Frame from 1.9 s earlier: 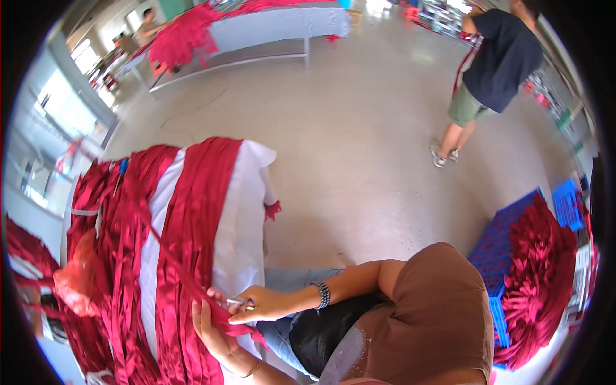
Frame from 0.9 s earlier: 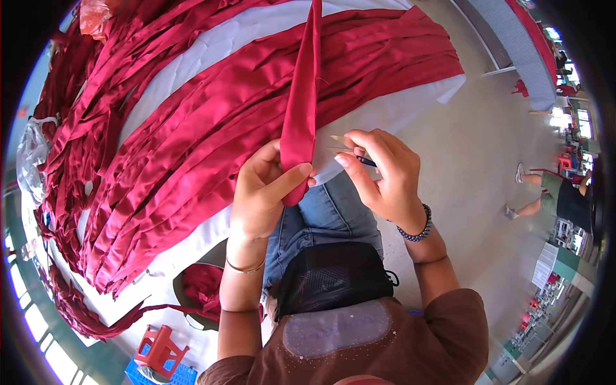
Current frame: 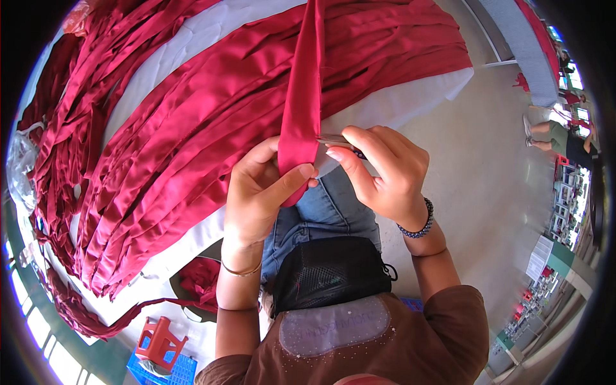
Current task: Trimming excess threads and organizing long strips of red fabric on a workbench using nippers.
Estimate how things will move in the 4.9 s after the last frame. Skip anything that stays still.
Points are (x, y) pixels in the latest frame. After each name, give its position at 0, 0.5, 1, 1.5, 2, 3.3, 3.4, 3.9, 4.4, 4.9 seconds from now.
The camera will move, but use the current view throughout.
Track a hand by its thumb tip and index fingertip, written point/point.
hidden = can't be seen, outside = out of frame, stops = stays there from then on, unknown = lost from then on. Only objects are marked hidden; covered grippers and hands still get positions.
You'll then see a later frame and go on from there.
metal thread nippers: (341, 144) (347, 152) (357, 142) (320, 146) (366, 155) (327, 192) (326, 193) (336, 198) (338, 189) (374, 192)
long red fabric strip: (300, 133) (300, 134) (307, 115) (287, 93) (281, 117) (305, 164) (303, 165) (290, 173) (291, 173) (297, 174)
left hand: (307, 169)/(304, 142) (307, 172)/(305, 145) (307, 160)/(306, 135) (278, 132)/(289, 134) (266, 156)/(282, 169) (288, 185)/(302, 212) (289, 186)/(303, 212) (295, 200)/(302, 192) (299, 204)/(300, 193) (305, 204)/(302, 198)
right hand: (336, 149)/(349, 134) (335, 154)/(348, 139) (345, 145)/(353, 127) (304, 147)/(311, 138) (342, 149)/(338, 152) (317, 197)/(326, 183) (318, 198)/(329, 183) (329, 205)/(340, 178) (328, 197)/(340, 178) (331, 201)/(353, 164)

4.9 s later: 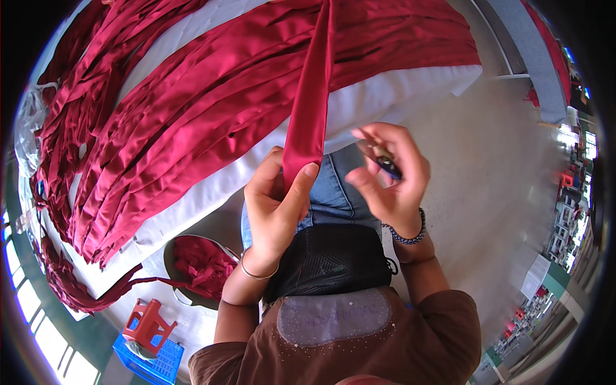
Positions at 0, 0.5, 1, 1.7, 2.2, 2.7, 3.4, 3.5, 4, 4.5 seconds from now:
metal thread nippers: (381, 159) (384, 157) (350, 210) (352, 179) (351, 176) (354, 175) (346, 184) (347, 180) (337, 180) (332, 181)
long red fabric strip: (305, 140) (311, 152) stops
left hand: (311, 169)/(309, 165) (318, 185)/(313, 179) (320, 176)/(325, 157) (318, 189)/(313, 170) (317, 193)/(315, 170) (310, 176)/(311, 164) (299, 169)/(297, 209) (302, 169)/(298, 212) unknown
right hand: (337, 164)/(361, 130) (356, 143)/(354, 151) (321, 209)/(320, 206) (339, 188)/(356, 167) (337, 182)/(356, 167) (339, 181)/(357, 166) (328, 191)/(346, 173) (329, 190)/(349, 172) (324, 190)/(343, 171) (323, 190)/(340, 178)

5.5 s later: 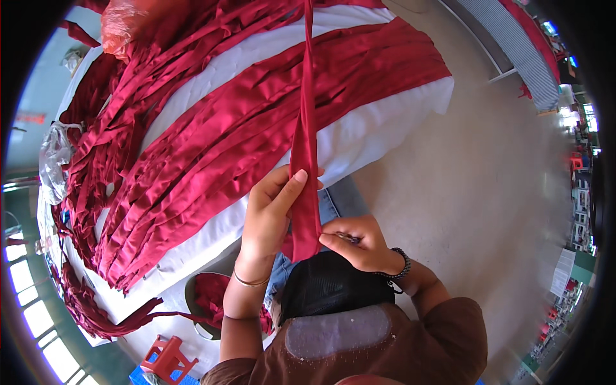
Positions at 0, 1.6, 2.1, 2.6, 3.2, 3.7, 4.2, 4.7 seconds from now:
metal thread nippers: (346, 237) (318, 250) (337, 206) (327, 214) (324, 169) (321, 237) (326, 149) (335, 214)
long red fabric strip: (304, 164) (137, 199) (285, 157) (270, 191) (287, 185) (273, 188) (300, 183) (283, 180)
right hand: (324, 239)/(322, 236) (296, 268)/(282, 257) (313, 213)/(307, 214) (296, 231)/(303, 226) (290, 186)/(291, 184) (298, 242)/(295, 234) (296, 164)/(300, 172) (317, 217)/(317, 226)

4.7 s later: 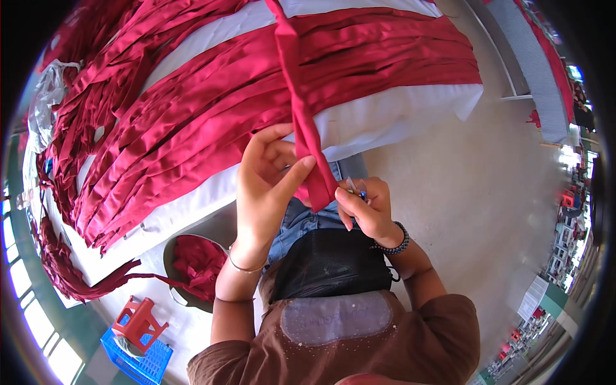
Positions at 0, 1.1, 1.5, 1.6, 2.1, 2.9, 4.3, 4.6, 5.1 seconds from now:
metal thread nippers: (357, 191) (352, 209) (359, 174) (358, 176) (354, 200) (362, 149) (361, 187) (374, 141) (390, 164)
long red fabric strip: (308, 144) (283, 145) (307, 115) (302, 117) (301, 153) (319, 157) (317, 137) (340, 155) (349, 162)
left hand: (310, 162)/(294, 131) outside unknown
right hand: (338, 190)/(334, 201) (328, 212)/(330, 222) (343, 181)/(339, 193) (349, 176)/(347, 191) (334, 201)/(335, 214) (335, 157)/(328, 162) (348, 189)/(340, 194) (349, 154)/(345, 139) (349, 166)/(345, 158)

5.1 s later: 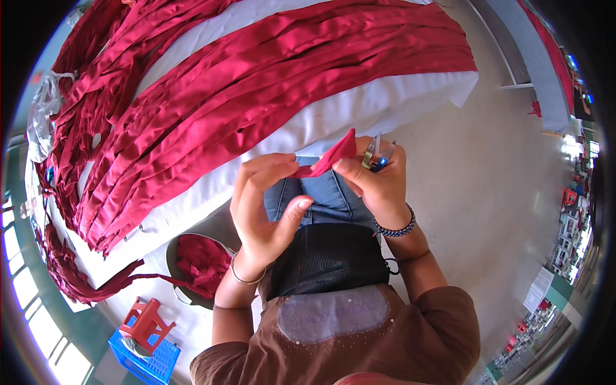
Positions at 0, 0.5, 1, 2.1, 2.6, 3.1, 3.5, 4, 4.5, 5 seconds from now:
metal thread nippers: (376, 156) (354, 169) (342, 191) (528, 98) (472, 114) (549, 96) (523, 16) (481, 30) (483, 45) (425, 118)
long red fabric strip: (334, 156) (309, 179) (295, 167) (390, 125) (369, 175) (408, 149) (279, 82) (206, 90) (194, 96) hidden
left hand: (316, 197)/(290, 165) (302, 198)/(301, 192) (303, 185)/(299, 177) (312, 209)/(301, 180) (289, 227)/(272, 228) (264, 244)/(253, 226) (111, 248)/(104, 236) (77, 211)/(79, 208) (80, 237)/(77, 239) (137, 44)/(133, 31)
right hand: (334, 159)/(330, 152) (319, 180)/(312, 141) (316, 189)/(313, 173) (509, 83)/(501, 70) (464, 116)/(451, 109) (530, 74)/(519, 67) (518, 12)/(522, 16) (474, 22)/(478, 26) (470, 39)/(469, 39) (423, 102)/(397, 111)

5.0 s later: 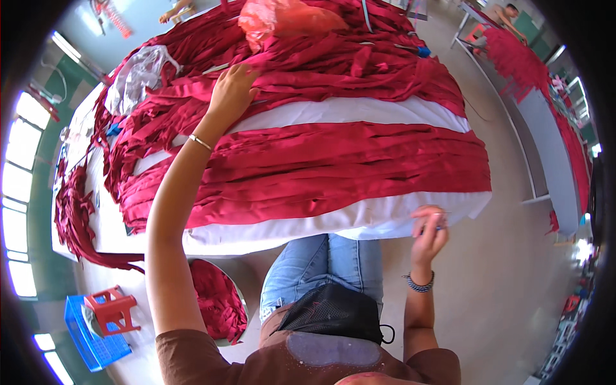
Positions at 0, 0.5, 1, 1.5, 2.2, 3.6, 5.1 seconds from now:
metal thread nippers: (438, 225) (386, 217) (410, 213) (400, 208) (397, 266) (388, 229) (379, 236)
long red fabric strip: (265, 75) (323, 138) (369, 203) (371, 212) (382, 226) (378, 213) (372, 218)
left hand: (252, 88)/(254, 75) (277, 168)/(263, 165) (334, 281)/(326, 276) (335, 299)/(327, 297) (385, 198)/(403, 212) (371, 220)/(375, 235) (364, 230)/(358, 245)
right hand: (440, 213)/(420, 217) (394, 214)/(374, 213) (393, 208)/(395, 205) (377, 204)/(381, 201) (373, 258)/(371, 260) (383, 233)/(393, 229) (377, 240)/(388, 238)

